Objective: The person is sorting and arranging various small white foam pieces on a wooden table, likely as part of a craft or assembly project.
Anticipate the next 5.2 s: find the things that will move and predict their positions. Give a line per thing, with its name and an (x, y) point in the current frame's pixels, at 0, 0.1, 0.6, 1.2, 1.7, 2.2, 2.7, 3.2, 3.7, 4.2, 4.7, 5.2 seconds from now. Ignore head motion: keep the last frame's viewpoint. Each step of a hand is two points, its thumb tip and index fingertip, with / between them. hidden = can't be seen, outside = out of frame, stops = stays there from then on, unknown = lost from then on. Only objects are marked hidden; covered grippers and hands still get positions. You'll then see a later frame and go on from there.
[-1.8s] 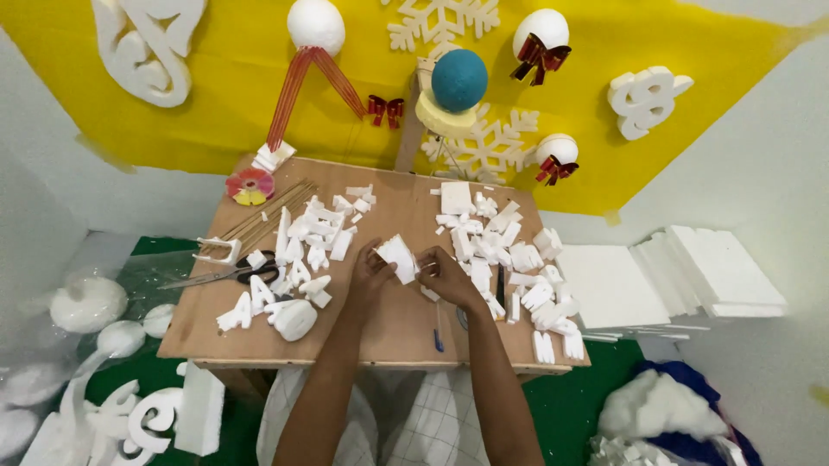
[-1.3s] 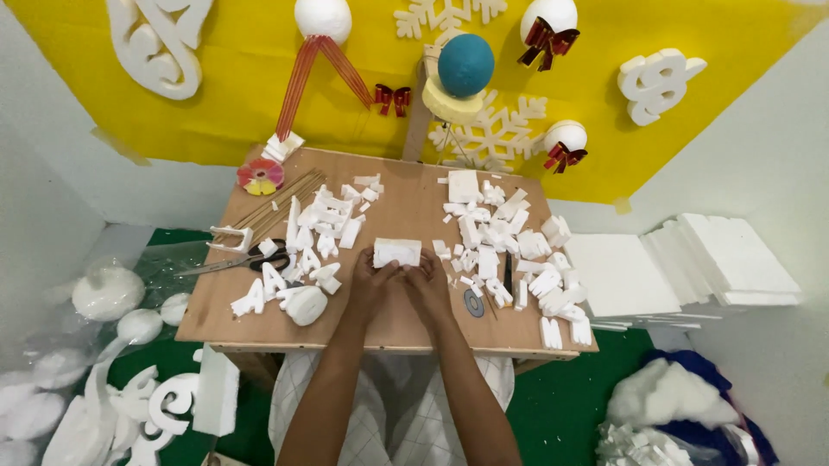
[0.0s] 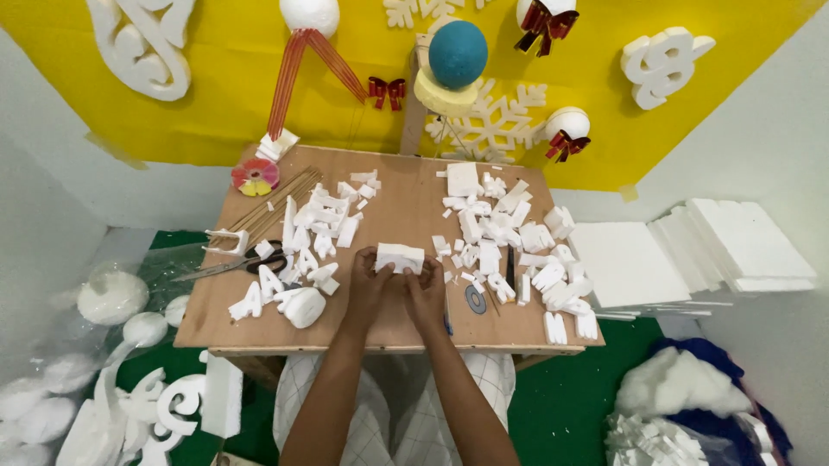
white foam oval letter O: (400, 260) (406, 262) (409, 266) (406, 266) (400, 270) (416, 263) (414, 261) (398, 230) (417, 222) (419, 212) (417, 207) (415, 205)
white foam outer offcut shell: (400, 256) (405, 260) (409, 263) (406, 262) (405, 263) (478, 256) (498, 247) stops
left hand: (395, 262)/(381, 249) (401, 266)/(385, 254) (400, 265)/(392, 249) (396, 264)/(386, 250) (388, 261)/(383, 251) (394, 267)/(387, 249) (425, 276)/(406, 242) (405, 241)/(391, 217) (409, 236)/(416, 219) (406, 218)/(407, 200) (413, 216)/(406, 203) (409, 216)/(402, 197)
right hand: (406, 268)/(421, 254) (413, 267)/(427, 254) (411, 267)/(423, 255) (409, 267)/(426, 258) (404, 276)/(419, 259) (467, 252)/(487, 242) (482, 259)/(511, 243) (443, 239)/(449, 223) (432, 232)/(426, 205) (424, 222)/(427, 206) (429, 216)/(428, 200) (427, 214)/(426, 199)

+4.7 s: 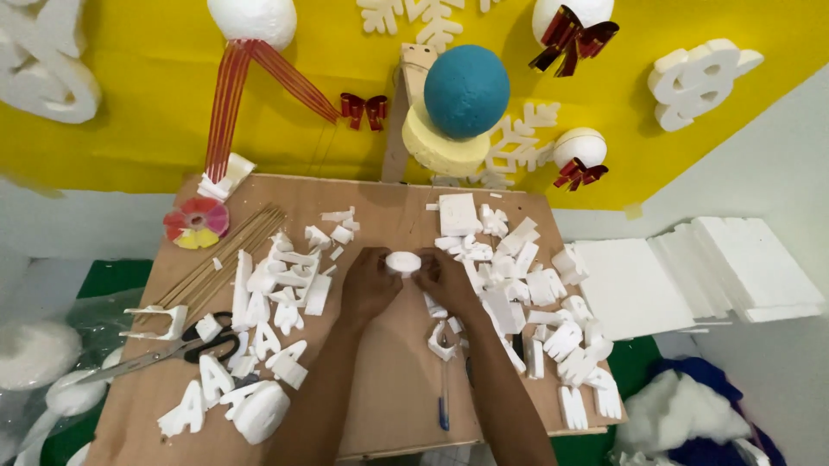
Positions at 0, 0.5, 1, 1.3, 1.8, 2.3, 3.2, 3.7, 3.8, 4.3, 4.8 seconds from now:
left hand: (397, 276)/(389, 256) (392, 273)/(384, 249) (393, 270)/(384, 247) (392, 267)/(384, 245) stops
right hand: (418, 276)/(416, 254) (416, 273)/(414, 253) (419, 268)/(416, 249) (416, 266)/(415, 247) (415, 263)/(414, 246) stops

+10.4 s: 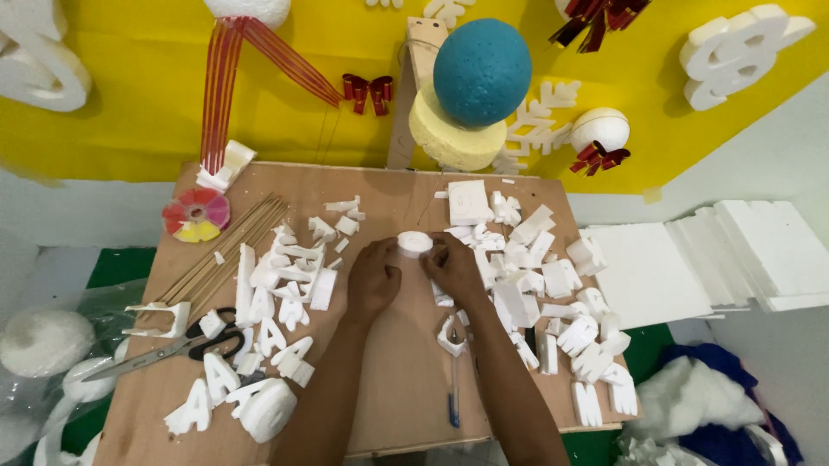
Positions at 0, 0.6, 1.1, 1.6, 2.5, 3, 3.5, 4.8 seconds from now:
left hand: (388, 268)/(393, 241) (387, 268)/(391, 240) (387, 268)/(391, 240) (386, 268)/(388, 239) (402, 255)/(390, 224) (404, 253)/(393, 229) (404, 253)/(393, 230) (404, 260)/(393, 239)

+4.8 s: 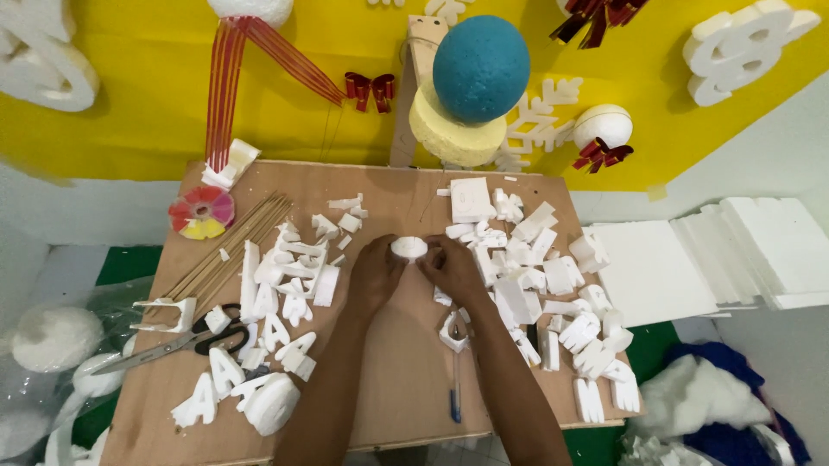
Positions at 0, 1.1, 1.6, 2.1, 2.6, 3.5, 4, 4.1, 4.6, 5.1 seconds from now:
white foam oval letter O: (409, 249) (450, 269) (433, 258) (418, 247) (398, 242) (416, 257) (448, 264) (442, 267) (439, 267) (432, 260)
small white foam core piece: hidden hidden hidden (454, 257) (498, 264) hidden hidden hidden hidden hidden
left hand: (406, 256)/(396, 236) (443, 289)/(435, 280) (435, 274)/(419, 247) (416, 260)/(404, 243) (381, 244)/(394, 245) (401, 261)/(413, 260) (449, 294)/(430, 253) (446, 292)/(428, 247) (443, 292)/(431, 247) (436, 284)/(421, 244)
right hand: (420, 263)/(425, 241) (447, 280)/(445, 249) (452, 268)/(450, 244) (461, 260)/(462, 252) (493, 259)/(491, 244) (421, 274)/(432, 247) (464, 245)/(440, 249) (459, 247)/(436, 251) (454, 251)/(433, 251) (451, 252)/(444, 254)

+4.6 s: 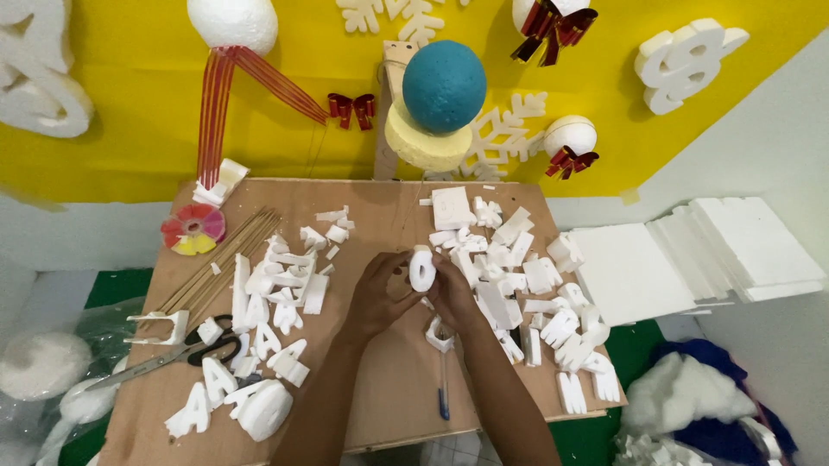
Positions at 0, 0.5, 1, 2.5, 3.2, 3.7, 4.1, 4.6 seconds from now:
white foam oval letter O: (421, 269) (414, 264) (413, 261) (393, 268) (393, 271) (400, 276) (402, 266) (401, 266)
left hand: (426, 293)/(412, 251) (418, 286)/(403, 248) (416, 284)/(402, 248) (358, 254)/(387, 246) (365, 255)/(393, 252) (387, 280)/(388, 262) stops
right hand: (434, 254)/(415, 255) (433, 256)/(426, 258) (428, 255)/(420, 261) (390, 288)/(409, 276) (392, 294)/(410, 248) (396, 300)/(408, 258) (405, 288)/(415, 248) (411, 283)/(410, 254)

